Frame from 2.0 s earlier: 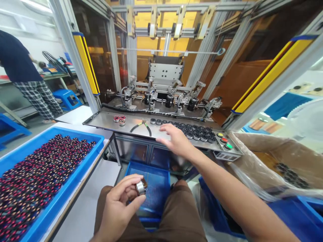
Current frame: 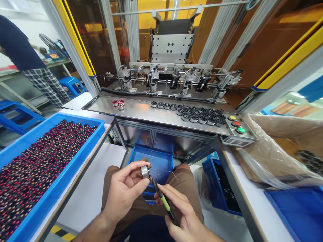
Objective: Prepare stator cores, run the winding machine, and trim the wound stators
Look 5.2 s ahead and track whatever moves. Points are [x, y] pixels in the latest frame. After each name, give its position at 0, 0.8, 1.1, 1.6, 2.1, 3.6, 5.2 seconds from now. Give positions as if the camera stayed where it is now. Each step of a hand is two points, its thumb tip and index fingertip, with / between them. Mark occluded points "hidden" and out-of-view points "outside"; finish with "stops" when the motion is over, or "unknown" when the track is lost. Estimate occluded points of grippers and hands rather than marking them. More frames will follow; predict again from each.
copper-wound stator: [145, 172] [145, 174] [146, 176] [149, 181] [145, 178] [141, 180] [121, 176]
green and black cutting pliers: [163, 198] [163, 198] [163, 199] [164, 197] [168, 190] [164, 203] [159, 148]
left hand: [148, 179]/[146, 163] [144, 176]/[145, 168] [146, 179]/[148, 171] [146, 184]/[149, 176] [143, 185]/[142, 170] [137, 186]/[132, 175] [119, 181]/[122, 168]
right hand: [171, 215]/[158, 184] [172, 212]/[158, 180] [170, 213]/[157, 183] [171, 213]/[157, 180] [174, 208]/[162, 178] [170, 234]/[155, 190] [157, 157]/[149, 139]

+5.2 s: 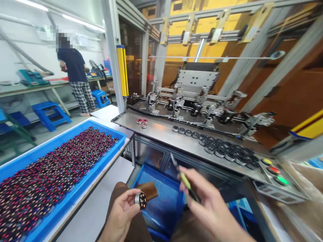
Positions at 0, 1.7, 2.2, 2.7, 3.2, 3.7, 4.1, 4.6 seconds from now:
copper-wound stator: [140, 200] [19, 239] hidden hidden hidden hidden hidden hidden
green and black cutting pliers: [184, 179] [157, 130] stops
copper-wound stator: [144, 125] [144, 125] [144, 125] [144, 125] [142, 124] [145, 137] [183, 202] [185, 208]
left hand: [139, 207]/[140, 191] [19, 241]/[36, 225] [54, 201]/[66, 188] [150, 120]/[147, 116] [146, 124]/[144, 119] [150, 140]/[144, 124] [184, 210]/[184, 193] [194, 228]/[184, 190]

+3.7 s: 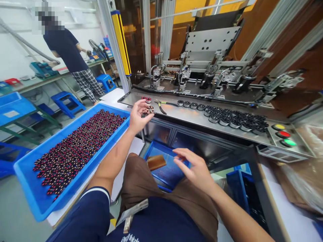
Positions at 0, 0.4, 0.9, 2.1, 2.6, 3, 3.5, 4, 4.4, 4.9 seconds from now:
copper-wound stator: [148, 111] [177, 153] [178, 156] [179, 154] [181, 157] [176, 159] [178, 160] [174, 162] [172, 162] [171, 161]
left hand: [153, 113]/[146, 98] [178, 158]/[177, 144] [185, 167]/[176, 141] [186, 165]/[178, 139] [183, 170]/[178, 143] [180, 173]/[172, 144] [180, 173]/[177, 148] [180, 169]/[177, 153] [177, 169]/[176, 155] [178, 168]/[176, 153]
right hand: [175, 159]/[172, 153] [181, 158]/[183, 164] [212, 166]/[212, 172] [175, 178]/[174, 180] [186, 160]/[191, 171] [182, 183]/[187, 189] [184, 162]/[188, 169] [183, 165]/[185, 169] [183, 157]/[182, 163] [183, 156]/[183, 156]

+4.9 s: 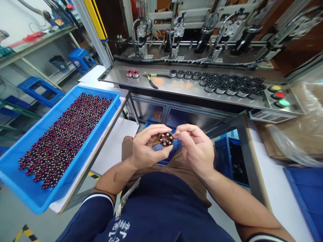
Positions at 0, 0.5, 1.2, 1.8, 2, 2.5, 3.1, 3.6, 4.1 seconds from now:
copper-wound stator: [166, 139] [166, 139] [166, 140] [172, 142] [175, 144] [177, 139] [176, 139] [177, 136] [173, 135]
left hand: [173, 145]/[171, 130] [171, 144]/[171, 130] [173, 147]/[173, 131] [181, 152]/[178, 133] [182, 155]/[179, 135] [189, 152]/[181, 128] [185, 155]/[176, 126] [177, 141]/[175, 129] [173, 150]/[171, 126]
right hand: [179, 132]/[179, 132] [176, 140]/[176, 144] [178, 141]/[178, 146] [179, 152]/[184, 139] [177, 156]/[177, 148] [186, 144]/[187, 145] [189, 137]/[186, 141] [187, 132]/[185, 138] [186, 130]/[184, 138]

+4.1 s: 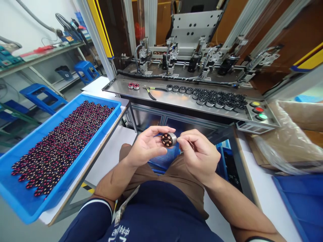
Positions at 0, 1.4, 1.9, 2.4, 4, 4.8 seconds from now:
copper-wound stator: [169, 140] [169, 144] [169, 148] [165, 148] [161, 150] [166, 146]
left hand: [168, 152]/[167, 132] [174, 154]/[166, 135] [168, 166]/[160, 140] [166, 152]/[167, 142] [145, 140]/[158, 134] [160, 128]/[178, 153]
right hand: [180, 136]/[178, 143] [174, 138]/[173, 146] [176, 143]/[175, 149] [174, 154]/[179, 138] [168, 143]/[163, 148] [174, 135]/[173, 142]

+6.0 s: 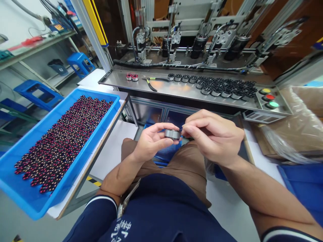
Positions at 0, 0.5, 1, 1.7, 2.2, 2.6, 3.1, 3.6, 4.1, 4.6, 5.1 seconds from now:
green and black cutting pliers: [150, 81] [150, 81] [150, 81] [150, 81] [150, 81] [150, 81] [150, 81] [150, 81] [160, 76] [173, 152] [169, 153]
copper-wound stator: [172, 134] [168, 125] [177, 134] [174, 135] [172, 137] [172, 146] [156, 141] [117, 129] [120, 128] [150, 130] [153, 134]
left hand: [174, 141]/[173, 127] [169, 135]/[166, 121] [173, 147]/[168, 116] [179, 147]/[177, 127] [177, 147]/[178, 130] [173, 153]/[181, 142] [160, 147]/[163, 136] [123, 134]/[117, 122] [125, 133]/[120, 121] [156, 136]/[151, 122] [158, 141]/[155, 126]
right hand: [184, 123]/[183, 134] [171, 137]/[172, 146] [180, 138]/[169, 133] [183, 141]/[184, 142] [200, 133]/[197, 135] [184, 140]/[185, 147] [161, 145]/[164, 149] [144, 89]/[150, 75] [158, 75]/[157, 83] [167, 165]/[165, 143] [166, 164]/[162, 145]

